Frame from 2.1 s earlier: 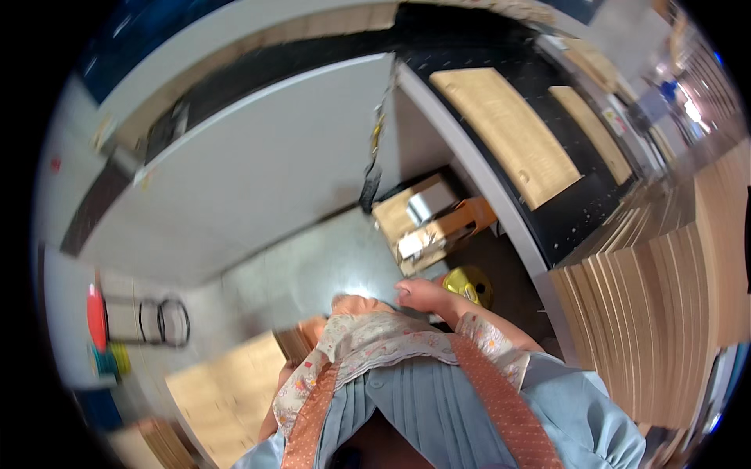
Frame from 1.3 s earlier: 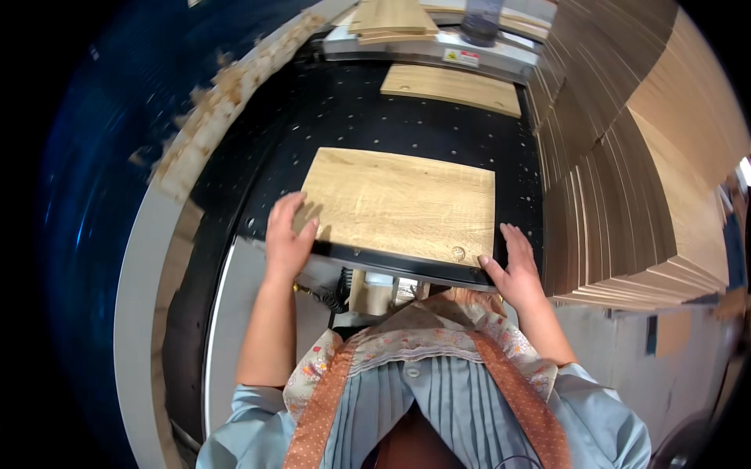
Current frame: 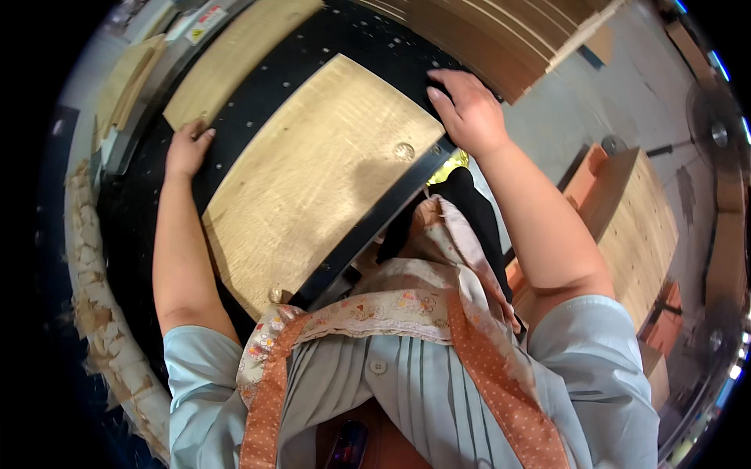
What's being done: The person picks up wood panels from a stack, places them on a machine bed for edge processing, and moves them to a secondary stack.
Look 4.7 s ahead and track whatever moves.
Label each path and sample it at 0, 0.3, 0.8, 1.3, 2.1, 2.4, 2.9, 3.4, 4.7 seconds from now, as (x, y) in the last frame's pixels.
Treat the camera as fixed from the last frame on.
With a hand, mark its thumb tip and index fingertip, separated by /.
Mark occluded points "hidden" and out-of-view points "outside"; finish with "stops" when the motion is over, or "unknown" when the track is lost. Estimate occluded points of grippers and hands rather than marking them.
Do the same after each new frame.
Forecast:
oak panel with two hinge holes: (235, 56) (253, 75) (289, 169) (297, 182) stops
oak panel with wavy grain: hidden hidden outside outside outside outside (355, 7) (287, 16) (179, 141)
left hand: (211, 132)/(202, 122) (215, 165)/(209, 159) (242, 296)/(233, 280) (328, 257)/(293, 225) (324, 256)/(288, 222) (258, 196)/(189, 145) (308, 198)/(256, 153) (277, 253)/(205, 206) (167, 169)/(169, 158)
right hand: (434, 93)/(435, 78) (435, 94)/(435, 79) (440, 98)/(437, 84) outside (637, 1)/outside (632, 83)/(605, 29) (531, 123)/(477, 76) (510, 130)/(463, 81) (463, 107)/(450, 98)

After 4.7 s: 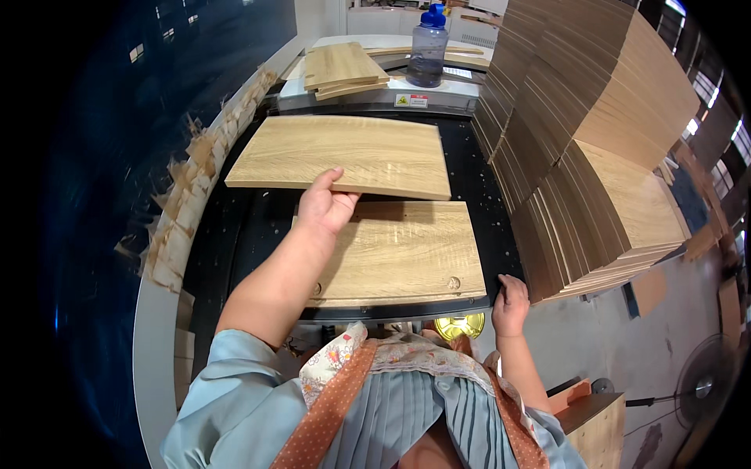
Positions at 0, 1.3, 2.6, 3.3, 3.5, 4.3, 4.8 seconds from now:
oak panel with wavy grain: (343, 155) (312, 137) (311, 139) (311, 138) (310, 138) (293, 144) hidden
left hand: (338, 168)/(340, 162) (347, 156)/(334, 137) (361, 149)/(351, 131) unknown
right hand: (504, 289)/(501, 279) (517, 301)/(513, 291) (516, 298)/(510, 289) (518, 301)/(512, 290) (516, 303)/(511, 292) (486, 304)/(494, 272) (478, 305)/(489, 272)

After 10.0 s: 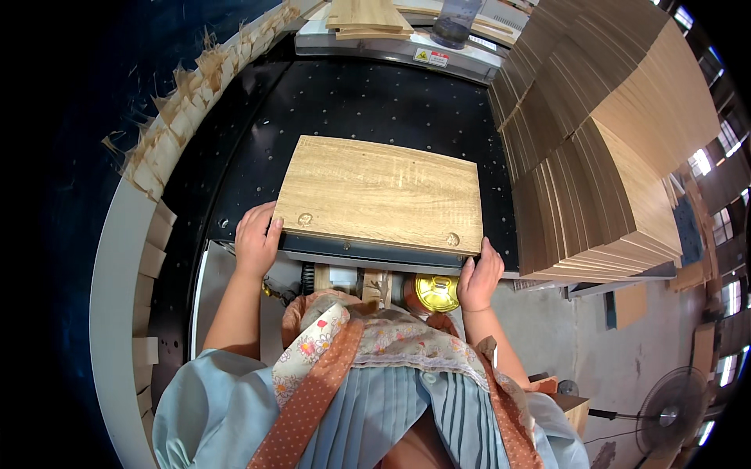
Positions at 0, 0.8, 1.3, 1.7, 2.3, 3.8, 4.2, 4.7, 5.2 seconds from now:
left hand: (279, 219)/(278, 208) (265, 215)/(264, 204) (265, 192)/(264, 181) (270, 202)/(265, 182) (291, 221)/(274, 191) stops
right hand: (469, 261)/(487, 239) (457, 257)/(476, 237) (452, 254)/(472, 235) stops

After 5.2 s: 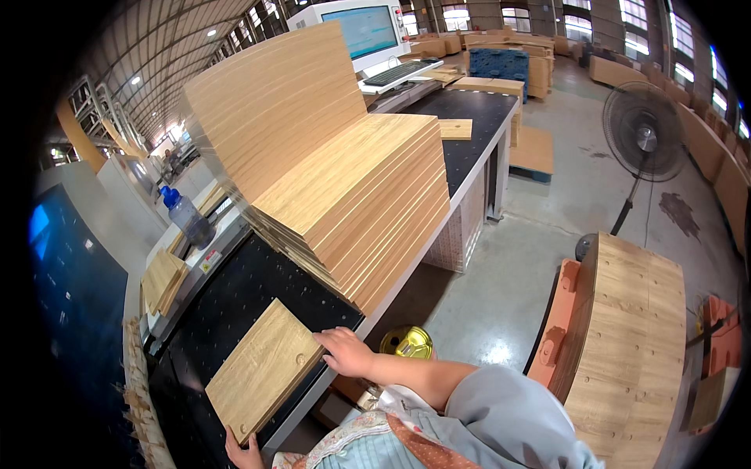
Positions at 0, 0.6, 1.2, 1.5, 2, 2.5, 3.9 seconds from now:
oak panel with wavy grain: hidden hidden hidden hidden (150, 365) (150, 365) (219, 288)
plain oak panel: (350, 162) (343, 163) (360, 164) (391, 163) (389, 165) (273, 292) (591, 275)
left hand: (253, 434)/(229, 428) (252, 441)/(227, 428) (257, 442)/(230, 429) (260, 442)/(231, 428) (259, 439)/(232, 426) (236, 418)/(214, 394) (214, 321)/(216, 318)
right hand: (328, 356)/(316, 335) (301, 236)/(313, 216) (354, 223)/(357, 206) (446, 162)/(440, 156) (408, 234)/(400, 192) (322, 360)/(304, 335) (556, 418)/(572, 373)

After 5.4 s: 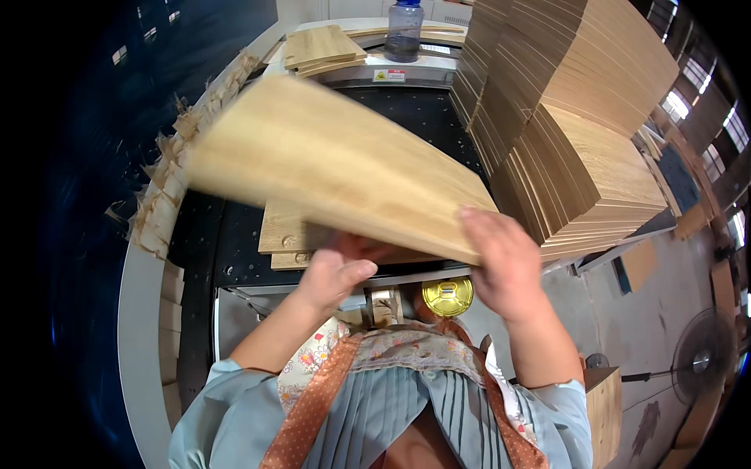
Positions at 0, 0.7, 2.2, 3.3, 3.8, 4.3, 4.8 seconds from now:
plain oak panel: (346, 170) (337, 183) (326, 139) (308, 119) (288, 117) (309, 105) (293, 111)
left hand: (370, 265)/(374, 219) (334, 250)/(342, 217) (326, 138)/(332, 140) (333, 139)/(332, 124) (309, 131)/(307, 122) (313, 122)/(315, 104) (313, 128)/(313, 107)
right hand: (480, 253)/(467, 213) (498, 252)/(504, 230) (487, 242)/(483, 232) (493, 251)/(490, 240) (491, 253)/(489, 243) (486, 241)/(488, 234) (487, 243)/(488, 237)

